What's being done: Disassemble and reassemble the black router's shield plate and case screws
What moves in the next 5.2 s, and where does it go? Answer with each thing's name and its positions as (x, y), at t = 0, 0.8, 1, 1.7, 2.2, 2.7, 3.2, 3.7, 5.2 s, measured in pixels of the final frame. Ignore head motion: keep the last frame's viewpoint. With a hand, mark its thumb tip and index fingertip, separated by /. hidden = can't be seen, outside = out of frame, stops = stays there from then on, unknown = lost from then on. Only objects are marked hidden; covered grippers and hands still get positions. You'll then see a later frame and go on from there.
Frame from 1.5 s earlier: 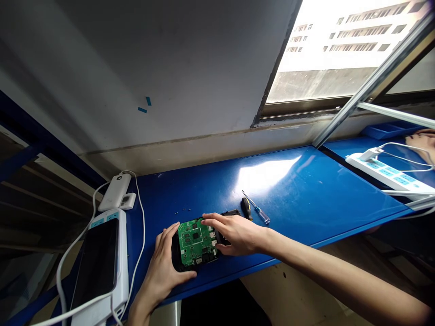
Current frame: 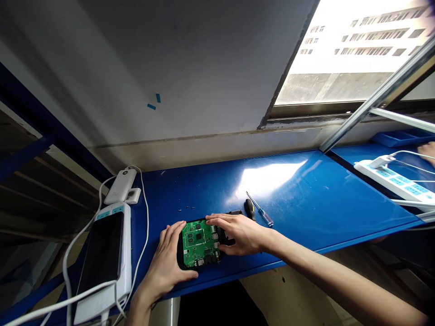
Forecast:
black router cover with shield plate and label: (230, 226) (230, 226) (230, 226) (233, 229) (239, 228) (218, 253) (208, 248) (216, 248) (224, 256)
left hand: (192, 269)/(187, 224) (192, 270)/(191, 230) (191, 271)/(191, 230) (190, 269)/(191, 230) (194, 266)/(188, 224) (201, 271)/(201, 223) (194, 270)/(194, 223) (196, 269)/(201, 223) (204, 281)/(172, 216)
right hand: (221, 248)/(205, 224) (219, 248)/(205, 229) (221, 239)/(209, 223) (247, 252)/(230, 204) (245, 252)/(230, 202) (225, 284)/(204, 220) (225, 284)/(207, 221) (227, 289)/(210, 218) (228, 293)/(214, 208)

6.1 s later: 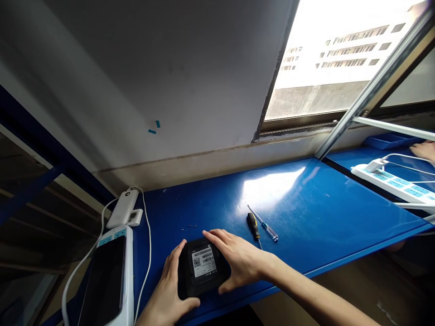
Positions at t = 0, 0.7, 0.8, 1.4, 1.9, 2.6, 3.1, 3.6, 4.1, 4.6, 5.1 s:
black and yellow screwdriver: (254, 228) (254, 228) (254, 228) (254, 228) (254, 228) (254, 228) (254, 228) (257, 233) (229, 196) (217, 205) (227, 209)
left hand: (188, 295)/(184, 243) (191, 293)/(184, 242) (192, 292)/(184, 243) (190, 296)/(191, 241) (188, 297)/(194, 242) (188, 300)/(197, 243) (189, 297)/(195, 243) (205, 299)/(195, 246) (222, 281)/(214, 243) (216, 279)/(201, 243) (208, 267)/(195, 243)
right hand: (226, 300)/(203, 231) (223, 300)/(204, 234) (223, 300)/(204, 235) (222, 298)/(205, 235) (221, 298)/(204, 237) (218, 297)/(201, 237) (212, 298)/(201, 240) (247, 226)/(249, 210) (228, 195)/(232, 181) (217, 203)/(222, 193) (230, 205)/(234, 196)

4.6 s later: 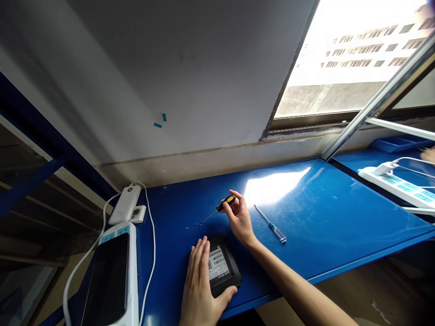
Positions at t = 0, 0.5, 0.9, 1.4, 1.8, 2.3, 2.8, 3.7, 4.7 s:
black and yellow screwdriver: (224, 205) (235, 209) (248, 216) (247, 217) (247, 218) (244, 212) (217, 208) (251, 228) (265, 248)
left hand: (222, 279)/(207, 243) (214, 267)/(202, 243) (215, 267)/(206, 244) (215, 267)/(208, 247) (214, 268)/(208, 248) (214, 267)/(209, 248) (214, 268)/(210, 252) (213, 269)/(210, 255) (235, 291)/(237, 278)
right hand: (225, 202)/(229, 192) (239, 204)/(241, 195) (250, 211)/(251, 202) (248, 212)/(249, 202) (248, 213)/(249, 203) (247, 210)/(250, 198) (218, 208)/(221, 196) (256, 225)/(256, 211) (271, 242)/(268, 228)

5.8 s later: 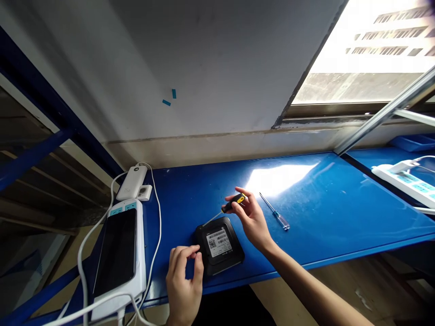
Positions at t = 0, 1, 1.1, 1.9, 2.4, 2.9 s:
black and yellow screwdriver: (231, 205) (240, 224) (241, 224) (240, 223) (249, 213) (240, 194)
left hand: (196, 254)/(199, 251) (198, 258)/(208, 259) (197, 258)/(207, 259) (199, 256)/(209, 258) (202, 257)/(212, 256) (213, 258)/(213, 248)
right hand: (234, 201)/(235, 190) (243, 220)/(242, 208) (244, 220)/(242, 207) (242, 220)/(242, 208) (251, 204)/(251, 194) (235, 189)/(235, 181)

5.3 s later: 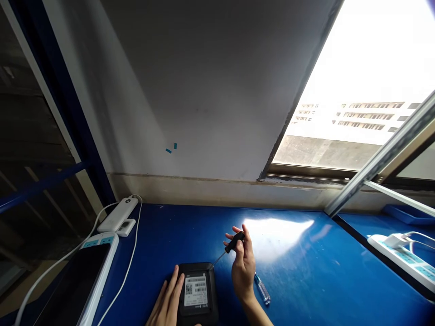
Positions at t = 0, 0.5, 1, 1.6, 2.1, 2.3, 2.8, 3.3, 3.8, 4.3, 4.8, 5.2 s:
black router cover with shield plate and label: hidden hidden (196, 292) (196, 292) (194, 282) stops
black and yellow screwdriver: (232, 244) (232, 243) (233, 246) (233, 245) (228, 249) (225, 252) stops
right hand: (241, 239)/(242, 225) (240, 238)/(243, 225) (243, 239)/(241, 228) (235, 238)/(242, 226) (230, 239)/(233, 228) (226, 242)/(229, 229) (229, 246)/(228, 233) (235, 242)/(229, 234) (233, 242)/(229, 229) (233, 243)/(229, 232) (227, 244)/(229, 231) (225, 244)/(228, 229)

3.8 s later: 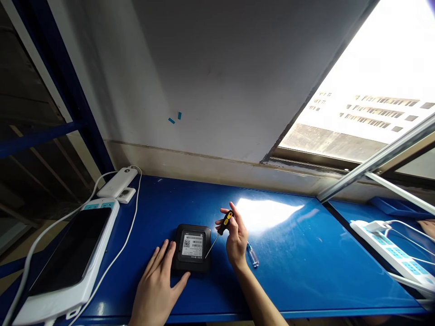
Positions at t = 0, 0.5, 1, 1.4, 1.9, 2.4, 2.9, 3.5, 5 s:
black and yellow screwdriver: (224, 225) (225, 225) (224, 225) (222, 226) (213, 226) stops
left hand: (181, 269)/(173, 242) (182, 269)/(173, 243) (182, 269)/(174, 243) (182, 269)/(174, 242) (183, 269)/(180, 245) (182, 269)/(180, 245) (184, 269)/(187, 253) stops
right hand: (233, 216)/(229, 204) (232, 216)/(229, 207) (226, 216)/(229, 206) (224, 217)/(228, 204) (213, 222)/(219, 211) (220, 220)/(221, 206) (225, 218)/(220, 206) (219, 217)/(218, 208) (216, 218)/(217, 209)

